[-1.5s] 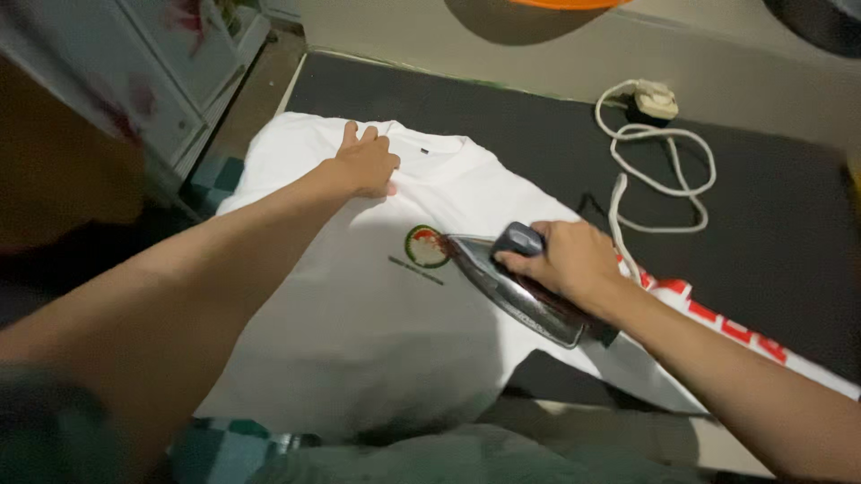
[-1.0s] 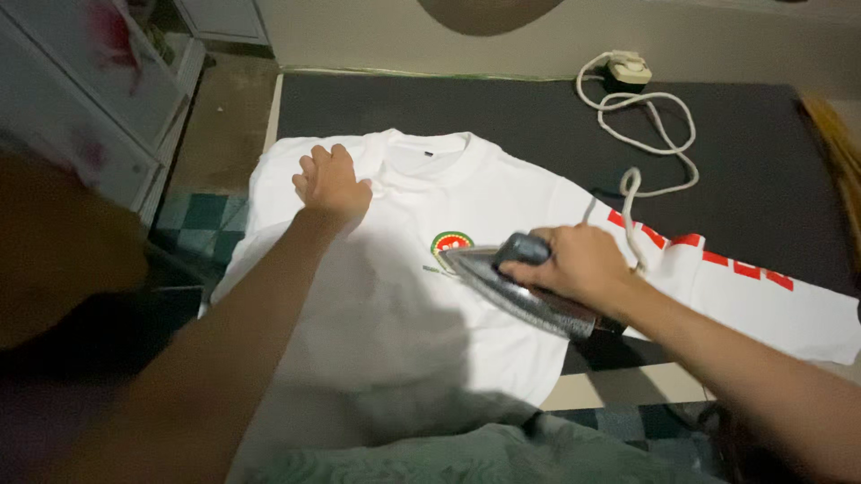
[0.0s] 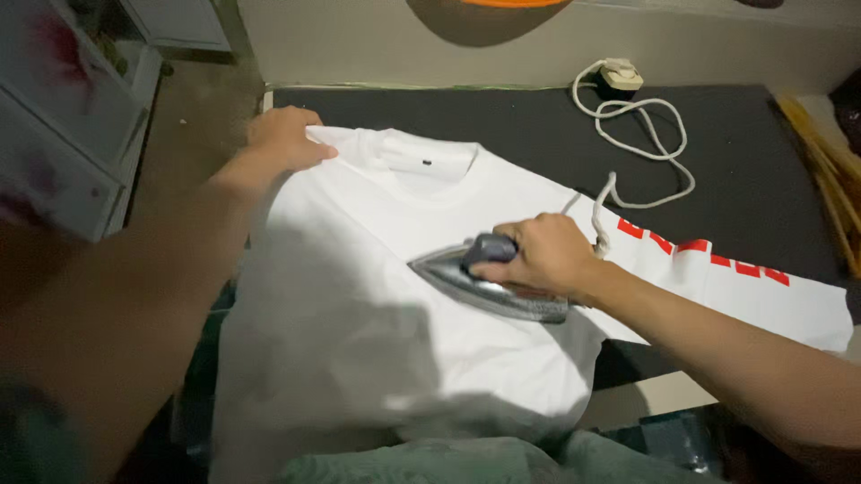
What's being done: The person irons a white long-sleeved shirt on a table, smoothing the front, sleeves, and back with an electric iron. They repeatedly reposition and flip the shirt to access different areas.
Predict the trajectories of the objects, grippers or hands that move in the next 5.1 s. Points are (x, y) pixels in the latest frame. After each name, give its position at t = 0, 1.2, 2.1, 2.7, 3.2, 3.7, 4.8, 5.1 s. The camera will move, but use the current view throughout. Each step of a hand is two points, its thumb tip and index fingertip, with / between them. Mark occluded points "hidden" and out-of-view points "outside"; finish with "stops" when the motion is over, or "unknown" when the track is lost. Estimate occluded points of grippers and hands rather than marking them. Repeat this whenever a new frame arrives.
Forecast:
white long-sleeved shirt: (410, 289) (416, 281) (426, 283) (426, 283) (426, 283) (426, 283) (433, 284) (483, 269)
grey electric iron: (500, 280) (436, 191) (562, 221) (578, 258) (546, 258) (557, 230) (536, 102) (536, 102)
left hand: (329, 152)/(318, 135) (301, 122)/(296, 116) (384, 210)/(368, 182) (396, 229)/(379, 191) (409, 204)/(407, 180) (416, 219)/(393, 186) (405, 277)/(378, 232) (427, 282)/(423, 229)
right hand: (481, 268)/(505, 246) (392, 161)/(429, 156) (535, 200)/(575, 203) (558, 233)/(595, 219) (524, 238)/(557, 226) (536, 220)/(561, 199) (612, 191)/(618, 180) (755, 208)/(763, 198)

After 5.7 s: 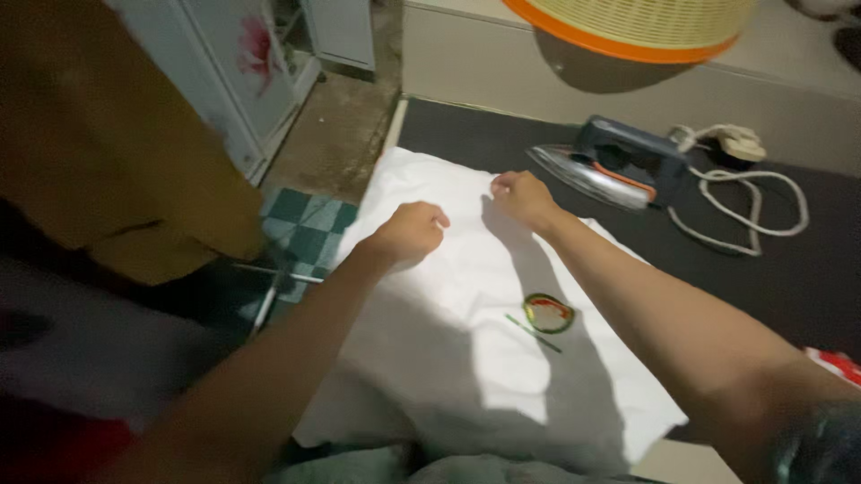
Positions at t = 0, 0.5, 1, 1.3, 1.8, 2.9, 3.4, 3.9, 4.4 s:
white long-sleeved shirt: (478, 309) (470, 310) (484, 295) (524, 288) (759, 436) outside (829, 359) (792, 331) (717, 316)
grey electric iron: (615, 164) (615, 164) (615, 164) (615, 164) (615, 164) (615, 164) (615, 164) (615, 164) (622, 182)
left hand: (429, 231)/(443, 228) (394, 196)/(408, 185) (303, 223)/(306, 210) (309, 198)/(324, 191) (481, 449)/(469, 433) (601, 322)/(573, 295) (436, 301)/(405, 282) (401, 315)/(378, 316) (399, 336)/(357, 348)
right hand: (495, 190)/(495, 186) (430, 184)/(429, 185) (534, 148)/(536, 140) (765, 167)/(744, 133) outside outside (686, 348)/(720, 306) (712, 348)/(707, 341) (602, 162)/(619, 142)

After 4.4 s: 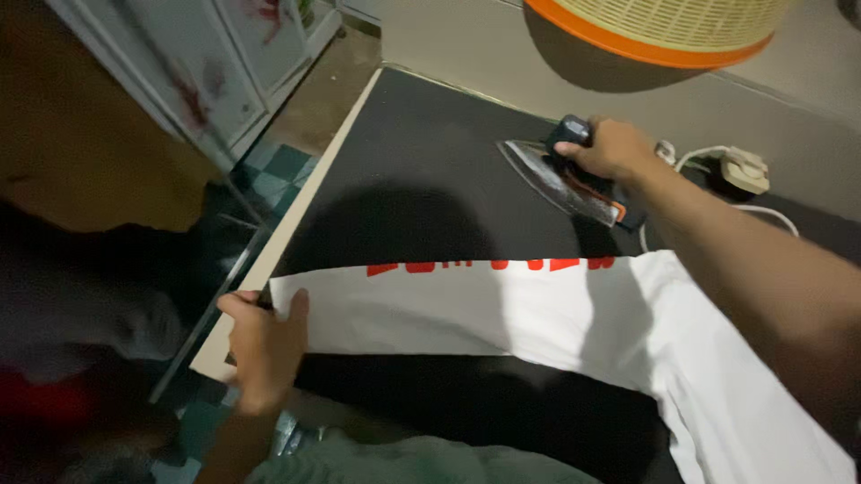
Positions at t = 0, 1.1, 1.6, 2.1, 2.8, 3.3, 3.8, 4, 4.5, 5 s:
white long-sleeved shirt: (646, 329) (680, 375) (706, 402) (676, 383) (599, 338) (586, 318) (574, 327) (557, 329) (526, 351) (524, 365)
grey electric iron: (579, 175) (554, 302) (566, 296) (525, 312) (435, 274) (423, 282) (400, 300) (378, 272) (383, 293) (373, 307)
left hand: (303, 298)/(261, 303) (292, 315)/(273, 301) (271, 320)/(246, 308) (288, 266)/(250, 264) (292, 250)/(279, 245) (298, 246)/(281, 244) (303, 306)/(289, 307) (299, 312)/(292, 311) (288, 318)/(286, 307) (274, 330)/(275, 336)
right hand: (557, 149)/(583, 130) (526, 299)/(561, 264) (537, 296)/(571, 271) (491, 316)/(512, 276) (396, 271)/(438, 252) (381, 282)/(408, 249) (358, 295)/(385, 257) (340, 276)/(383, 245) (338, 290)/(375, 249) (312, 303)/(347, 261)

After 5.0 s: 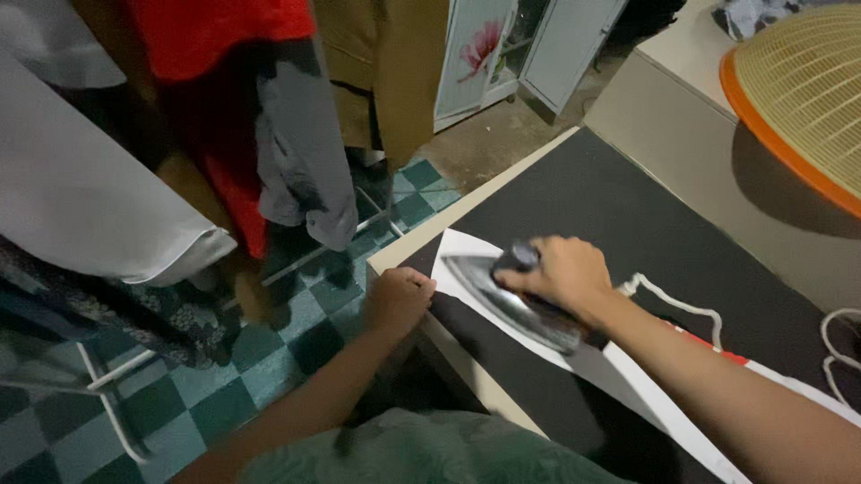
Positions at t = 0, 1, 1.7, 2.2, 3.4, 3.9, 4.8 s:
white long-sleeved shirt: (659, 390) (649, 402) (807, 479) outside outside outside (852, 392)
grey electric iron: (525, 296) (500, 288) (659, 365) (768, 409) (714, 372) (629, 349) (517, 271)
left hand: (433, 281)/(427, 287) (372, 261)/(369, 262) (463, 261)/(430, 254) (456, 249)/(442, 248) (458, 254)/(441, 246) (457, 242)/(437, 236) (408, 153)/(405, 157)
right hand: (493, 269)/(521, 252) (465, 261)/(497, 242) (618, 327)/(653, 322) (714, 362)/(751, 357) (660, 333)/(695, 328) (587, 318)/(613, 309) (490, 264)/(517, 254)

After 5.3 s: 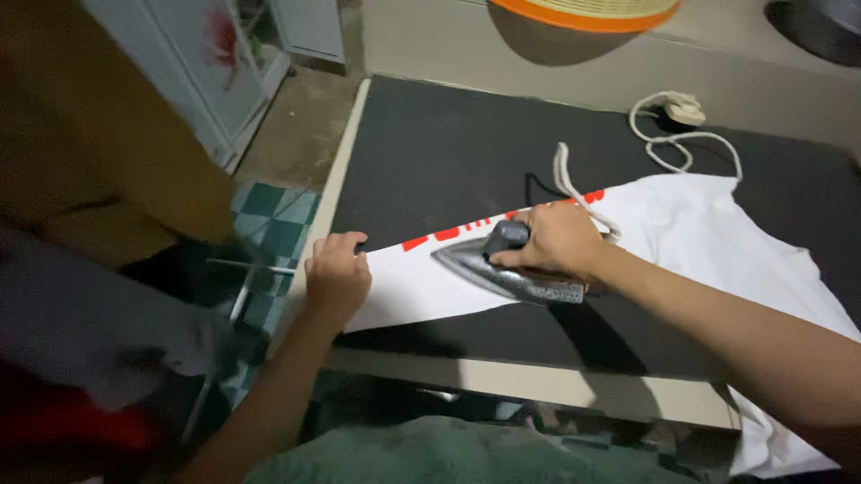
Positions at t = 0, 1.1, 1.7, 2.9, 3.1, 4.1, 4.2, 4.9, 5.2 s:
white long-sleeved shirt: (673, 255) (789, 206) (784, 234) (662, 272) (652, 298) (615, 307) (620, 304) (632, 308) (618, 294)
grey electric iron: (518, 262) (485, 145) (466, 151) stops
left hand: (360, 255)/(361, 237) (385, 246)/(384, 249) (230, 202)/(237, 204) (392, 214)/(378, 207) (393, 232)/(382, 211) (528, 345)/(511, 336) (527, 349)/(511, 340) (535, 318)/(516, 310) (641, 388)/(653, 375)
right hand: (496, 261)/(517, 230) (464, 146)/(472, 95) (674, 310)/(668, 278) (683, 112)/(681, 99) (625, 162)/(628, 128) (738, 289)/(749, 287) (715, 278)/(764, 265) (772, 262)/(820, 265) (802, 383)/(831, 380)

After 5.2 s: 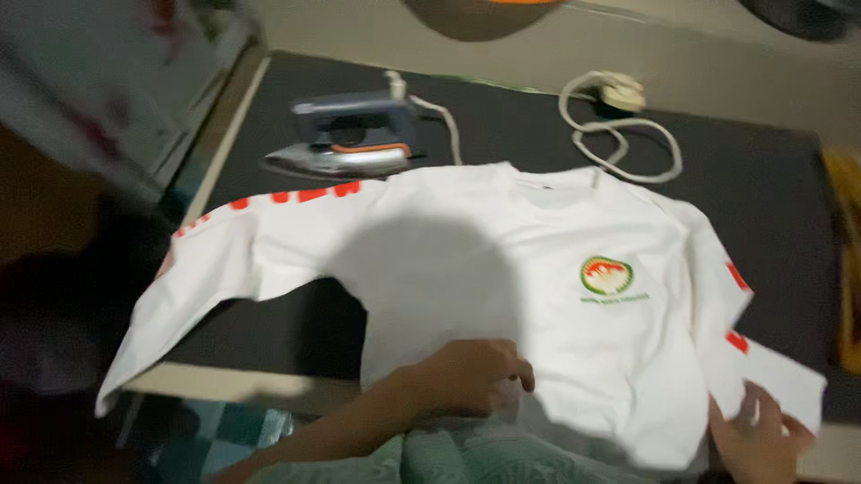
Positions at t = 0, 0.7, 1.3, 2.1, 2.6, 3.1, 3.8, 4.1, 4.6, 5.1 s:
white long-sleeved shirt: (518, 296) (509, 303) (522, 316) (555, 332) (549, 335) (547, 339) (502, 307) (509, 284) (519, 303) (517, 319)
grey electric iron: (347, 137) (347, 137) (347, 137) (347, 137) (347, 137) (347, 137) (354, 126) (385, 123) (516, 59) (523, 332)
left hand: (502, 405)/(520, 390) (625, 445)/(670, 442) (531, 380)/(535, 360) (366, 376)/(358, 375) (355, 384)/(351, 392) (361, 408)/(343, 412) (299, 259)/(305, 265) (311, 275)/(317, 276) (306, 276)/(304, 283) (365, 197)/(371, 201)
right hand: (722, 396)/(755, 393) (725, 367)/(720, 352) (695, 371)/(718, 377) (777, 387)/(772, 391) (752, 415)/(749, 421) (742, 437)/(744, 432) (387, 142)/(376, 118) (367, 107)/(363, 76) outside/(523, 0) (496, 300)/(534, 294)

